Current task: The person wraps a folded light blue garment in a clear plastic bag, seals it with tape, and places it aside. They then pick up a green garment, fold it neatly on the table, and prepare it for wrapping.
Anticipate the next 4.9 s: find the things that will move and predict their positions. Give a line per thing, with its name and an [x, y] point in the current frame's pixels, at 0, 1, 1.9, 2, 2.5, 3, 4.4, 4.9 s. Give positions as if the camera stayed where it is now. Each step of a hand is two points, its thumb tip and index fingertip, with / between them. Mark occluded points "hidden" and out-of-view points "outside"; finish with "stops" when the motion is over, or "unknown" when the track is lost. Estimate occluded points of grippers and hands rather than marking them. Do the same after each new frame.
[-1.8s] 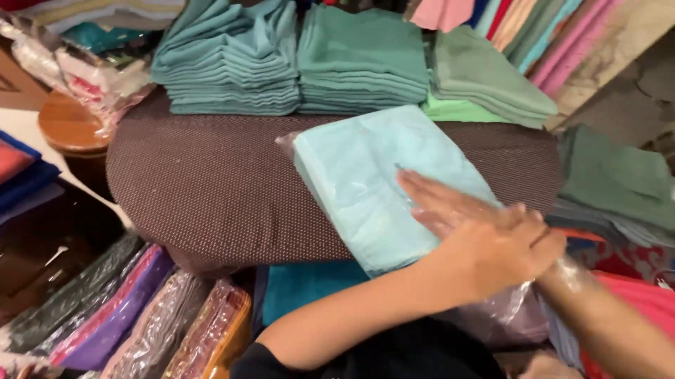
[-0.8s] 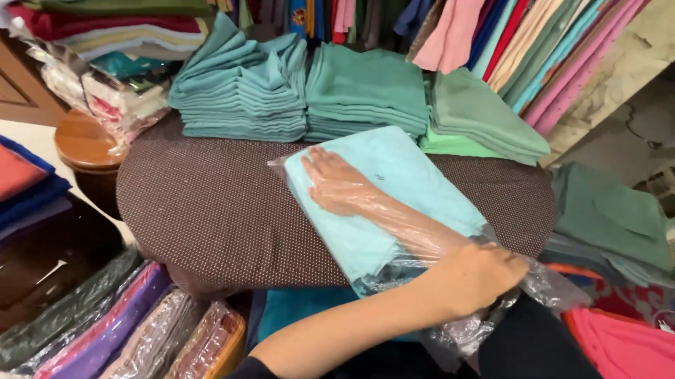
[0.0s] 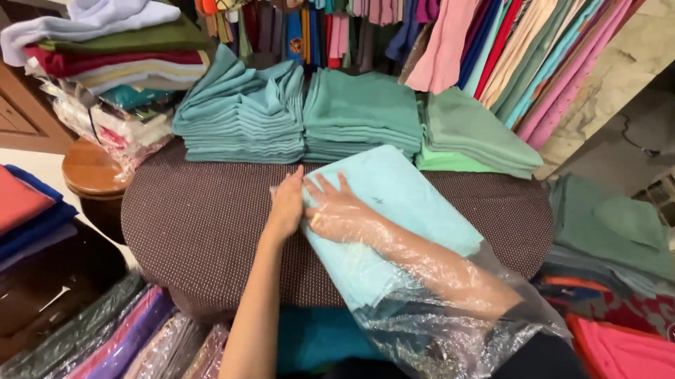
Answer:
folded light blue garment: [385, 219] [380, 222] [383, 228] [386, 224] [375, 216] [370, 208] [390, 215] [387, 218]
clear plastic bag: [417, 258] [412, 261] [413, 266] [415, 263] [404, 253] [420, 243] [426, 256] [428, 254]
left hand: [296, 177]/[304, 168] [315, 184]/[302, 171] [320, 184]/[311, 160] [336, 189]/[328, 158] [551, 285]/[551, 305] [556, 221]/[573, 233] [408, 189]/[384, 173] [380, 200]/[339, 183]
right hand: [311, 223]/[300, 209] [406, 200]/[403, 181] [436, 228]/[432, 198] [442, 231]/[438, 204] [443, 235]/[434, 202] [394, 204]/[411, 188] [372, 185]/[397, 156] [363, 181]/[371, 149]

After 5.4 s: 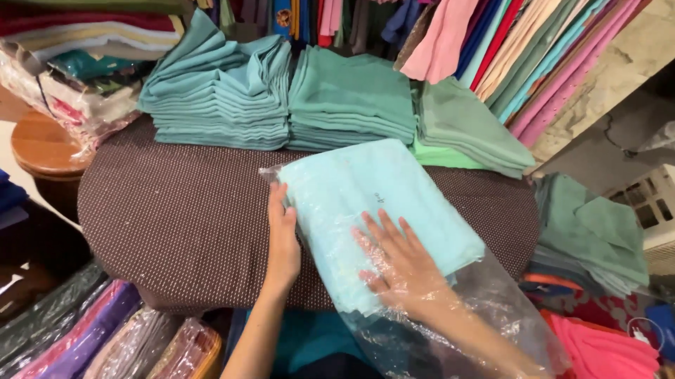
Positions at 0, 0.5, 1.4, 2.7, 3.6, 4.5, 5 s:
folded light blue garment: [374, 219] [373, 227] [378, 217] [371, 207] [315, 247] [303, 232] [303, 232]
clear plastic bag: [406, 263] [403, 270] [394, 270] [372, 255] [345, 243] [348, 248] [348, 248]
left hand: [291, 214]/[288, 191] [323, 231]/[293, 201] [364, 276]/[372, 239] [287, 237]/[309, 226] [396, 173]/[394, 176] unknown
right hand: [361, 280]/[352, 233] [355, 306]/[351, 258] outside/[589, 376] [462, 265]/[452, 247] [419, 289]/[410, 282] outside outside

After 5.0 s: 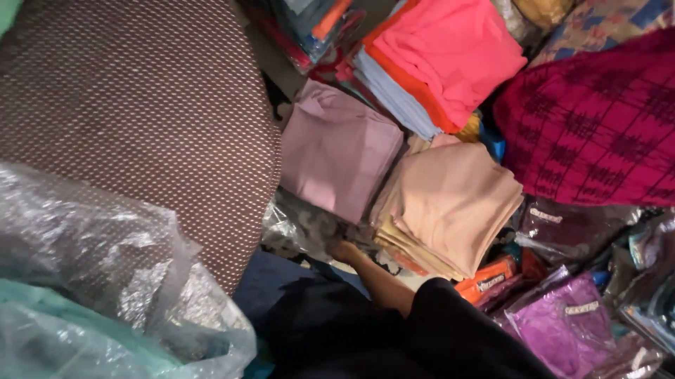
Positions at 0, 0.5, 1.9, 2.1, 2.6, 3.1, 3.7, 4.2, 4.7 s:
folded light blue garment: [58, 342] [58, 342] [58, 342] [58, 342] outside outside [13, 329] [13, 320] outside
clear plastic bag: [111, 290] [111, 290] [83, 327] [62, 337] outside outside outside outside [106, 293]
right hand: [339, 249]/[336, 247] [318, 207]/[310, 199] [158, 220]/[137, 203] [104, 280]/[73, 243] outside outside outside outside outside

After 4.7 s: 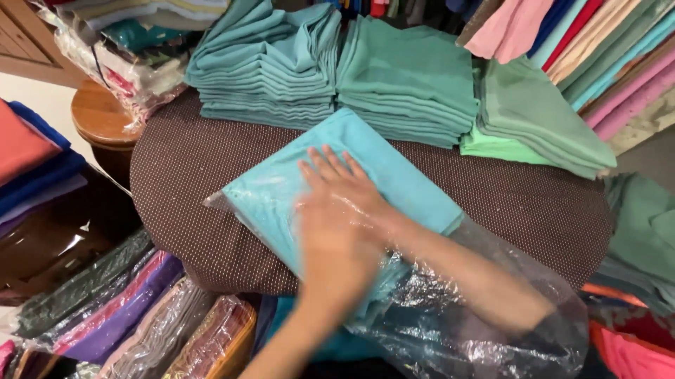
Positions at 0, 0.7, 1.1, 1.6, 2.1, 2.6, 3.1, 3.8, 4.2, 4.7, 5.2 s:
folded light blue garment: [343, 205] [341, 208] [343, 208] [343, 203] [347, 225] [351, 217] [340, 213] [347, 206] [362, 205] [374, 200] [378, 205]
clear plastic bag: [401, 247] [394, 253] [397, 251] [392, 250] [370, 266] [374, 263] [380, 262] [406, 254] [423, 255] [434, 245] [424, 251]
left hand: [370, 236]/[363, 218] [261, 204]/[246, 179] [269, 205]/[253, 176] [275, 200]/[261, 168] [280, 191]/[280, 157] [283, 191]/[281, 155] [514, 313]/[533, 289] [547, 250]/[536, 247] [545, 217]/[566, 236] [540, 218]/[561, 224] [583, 257]/[562, 243]
right hand: [298, 213]/[293, 167] [280, 235]/[265, 193] [343, 181]/[354, 145] [380, 187]/[368, 145] [394, 225]/[405, 183] [418, 231]/[415, 187] [413, 216]/[413, 176] [400, 191]/[396, 157] [379, 179]/[386, 141] [367, 166]/[393, 132] [375, 170]/[395, 126]

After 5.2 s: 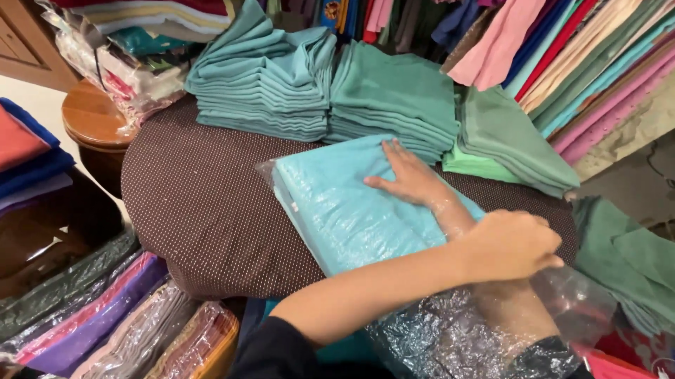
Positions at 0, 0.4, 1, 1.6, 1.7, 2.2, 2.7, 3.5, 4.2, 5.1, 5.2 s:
folded light blue garment: [367, 216] [375, 219] [377, 228] [374, 223] [374, 223] [361, 212] stops
clear plastic bag: [411, 258] [416, 265] [407, 275] [397, 266] [397, 266] [361, 251] [355, 251] [356, 255] [360, 252] [352, 241] [352, 243]
left hand: [555, 261]/[536, 249] [364, 183]/[339, 157] [366, 210]/[349, 171] outside/[389, 360] outside/[364, 358] [302, 298]/[318, 285] [265, 335]/[289, 321] outside/[426, 334] [414, 329]/[428, 299] outside/[382, 360] [315, 376]/[341, 356]
right hand: [366, 181]/[384, 142] [364, 184]/[378, 142] [467, 325]/[478, 289] [552, 307]/[554, 283] [513, 292]/[519, 259] [409, 302]/[419, 268] [422, 311]/[467, 278] [469, 336]/[462, 318] [446, 366]/[445, 336] [402, 304]/[432, 272] [397, 305]/[431, 272]

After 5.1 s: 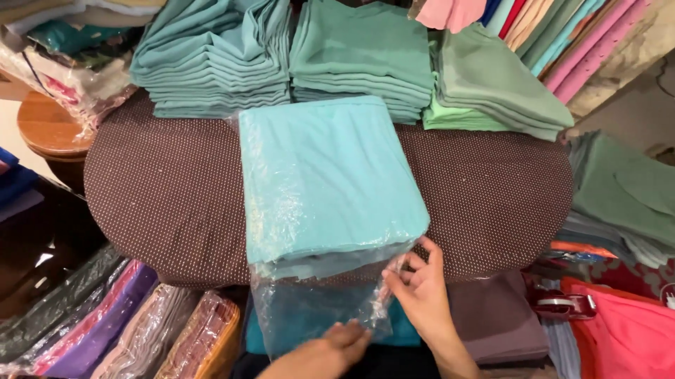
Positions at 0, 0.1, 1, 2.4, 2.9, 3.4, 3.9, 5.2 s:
clear plastic bag: [329, 216] [331, 218] [330, 209] [331, 202] [331, 195] [329, 198] [332, 197] [329, 184]
left hand: [346, 358]/[372, 328] [302, 354]/[325, 332] [309, 283]/[310, 278] [352, 298]/[347, 269] [342, 267]/[334, 278] [352, 289]/[333, 278] [327, 281]/[332, 269] [338, 252]/[330, 248]
right hand: [386, 273]/[415, 237] [380, 275]/[414, 236] [356, 283]/[348, 253] [369, 296]/[359, 288] [362, 274]/[390, 270] [363, 279]/[356, 276] [360, 277]/[356, 277] [364, 247]/[361, 237]

